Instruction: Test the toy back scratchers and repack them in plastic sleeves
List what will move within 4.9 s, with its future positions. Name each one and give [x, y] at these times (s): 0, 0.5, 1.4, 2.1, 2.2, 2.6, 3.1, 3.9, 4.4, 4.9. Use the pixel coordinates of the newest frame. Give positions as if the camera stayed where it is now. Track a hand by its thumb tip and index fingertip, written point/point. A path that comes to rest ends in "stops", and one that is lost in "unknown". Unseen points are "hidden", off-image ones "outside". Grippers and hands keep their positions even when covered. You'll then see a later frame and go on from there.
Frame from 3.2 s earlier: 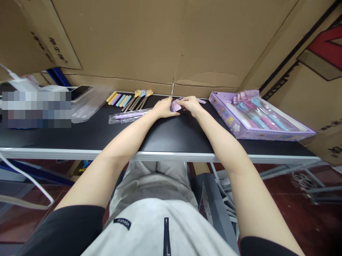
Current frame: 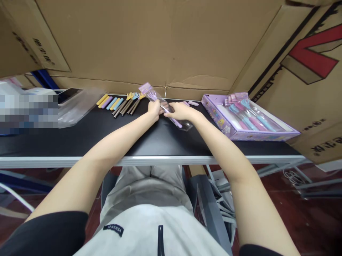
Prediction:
purple back scratcher in clear sleeve: [165, 107] [199, 99] [241, 112] [239, 109] [237, 109] hidden hidden hidden hidden hidden
bunch of packaged pink and blue back scratchers: [247, 115] [247, 115] [246, 113] [244, 111] [243, 111] [241, 108] [247, 114] stops
left hand: [161, 100]/[162, 97] [185, 103]/[187, 107] [186, 114]/[188, 114] [187, 114]/[189, 114] [187, 115]/[189, 115] [163, 117]/[164, 118] [135, 103]/[136, 106] [135, 108]/[133, 110] [136, 109]/[133, 105] [136, 110]/[136, 105]
right hand: [166, 116]/[167, 112] [202, 109]/[198, 106] [244, 119]/[240, 116] [240, 115]/[240, 116] [236, 116]/[238, 116] [215, 111]/[223, 106] [183, 102]/[184, 100] [183, 111]/[179, 113] stops

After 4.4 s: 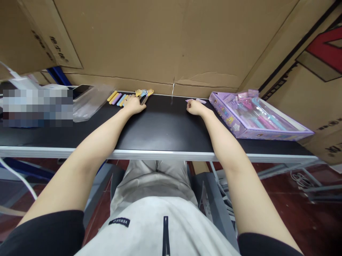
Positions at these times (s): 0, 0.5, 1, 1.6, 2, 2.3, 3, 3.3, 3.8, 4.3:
yellow-claw telescopic back scratcher: [145, 99] [146, 99] [156, 97] [173, 104] stops
left hand: [144, 106]/[141, 102] [144, 107]/[144, 102] [151, 105]/[151, 106] [162, 110]/[159, 111] [160, 110]/[159, 108] [110, 82]/[95, 77] unknown
right hand: [190, 109]/[186, 111] [189, 108]/[185, 110] [178, 105]/[174, 98] [171, 106]/[167, 106] [174, 106]/[170, 107] stops

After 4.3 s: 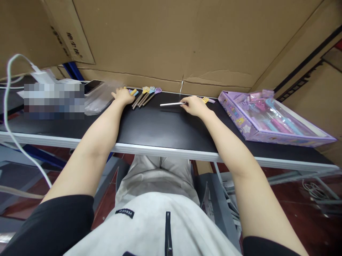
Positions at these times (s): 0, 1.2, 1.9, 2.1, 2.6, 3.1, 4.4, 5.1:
yellow-claw telescopic back scratcher: [184, 103] [186, 99] [186, 97] [186, 96] [186, 97] [187, 97] [177, 102] [169, 104]
yellow handle grip: [135, 95] [153, 97] [156, 93] [157, 93] [164, 94] [168, 95] [168, 115] [167, 114]
left hand: [140, 96]/[128, 94] [152, 102]/[149, 102] [153, 96]/[154, 93] [155, 96]/[155, 93] [162, 97]/[163, 96] [165, 98]/[166, 97] [176, 106]/[174, 108] [170, 107]/[167, 103]
right hand: [182, 105]/[179, 105] [185, 101]/[182, 100] [184, 99]/[182, 98] [185, 99]/[182, 100] [183, 99]/[179, 101] [183, 99]/[178, 99] [178, 101]/[174, 95] [187, 106]/[183, 104]

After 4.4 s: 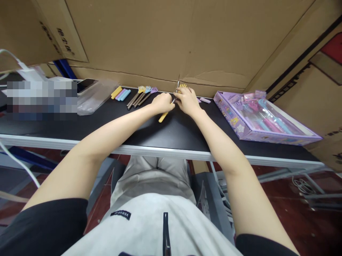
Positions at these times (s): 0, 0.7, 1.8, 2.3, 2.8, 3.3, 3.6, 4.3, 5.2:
yellow-claw telescopic back scratcher: [173, 102] [165, 104] [166, 104] [166, 104] [165, 104] [170, 98] [177, 97] [177, 90] [172, 80]
yellow handle grip: [165, 115] [163, 113] [164, 112] [164, 112] [164, 112] [163, 108] [165, 107] [163, 98] hidden
left hand: [172, 106]/[170, 108] [166, 107]/[163, 102] [160, 106]/[160, 108] [160, 105]/[160, 107] [168, 108]/[162, 110] [166, 105]/[164, 108] [169, 106]/[166, 107] [172, 99]/[166, 100] unknown
right hand: [175, 101]/[170, 95] [183, 106]/[179, 104] [209, 91]/[206, 92] [205, 99]/[203, 99] [200, 104]/[197, 104] [191, 90]/[190, 94] [186, 83]/[186, 91] [186, 77]/[189, 84] [210, 66]/[203, 81]

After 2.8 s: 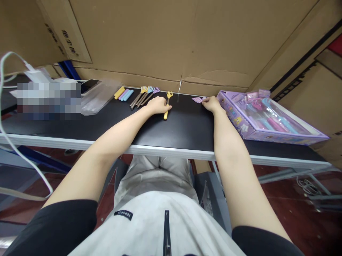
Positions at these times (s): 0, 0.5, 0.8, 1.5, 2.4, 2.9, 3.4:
yellow-claw telescopic back scratcher: [168, 104] [173, 97] [179, 97] [180, 89] [175, 80] [176, 82] [171, 79]
yellow handle grip: [166, 112] [165, 108] [168, 107] [166, 98] hidden hidden hidden
left hand: [170, 108]/[165, 110] [169, 105]/[166, 108] [172, 105]/[169, 107] [174, 99]/[169, 100] unknown
right hand: [203, 103]/[199, 104] [193, 90]/[193, 93] [189, 83]/[189, 90] [189, 76]/[191, 84] [213, 65]/[206, 80] [191, 69]/[189, 82] [207, 64]/[202, 79]

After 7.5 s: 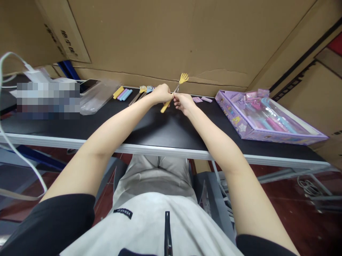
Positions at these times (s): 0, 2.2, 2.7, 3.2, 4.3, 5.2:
yellow-claw telescopic back scratcher: [175, 92] [183, 102] stops
yellow handle grip: [166, 106] [188, 112] stops
empty clear plastic sleeve: hidden hidden hidden [97, 96] [98, 96] [95, 89]
right hand: [172, 93]/[175, 96] [184, 100]/[183, 101] stops

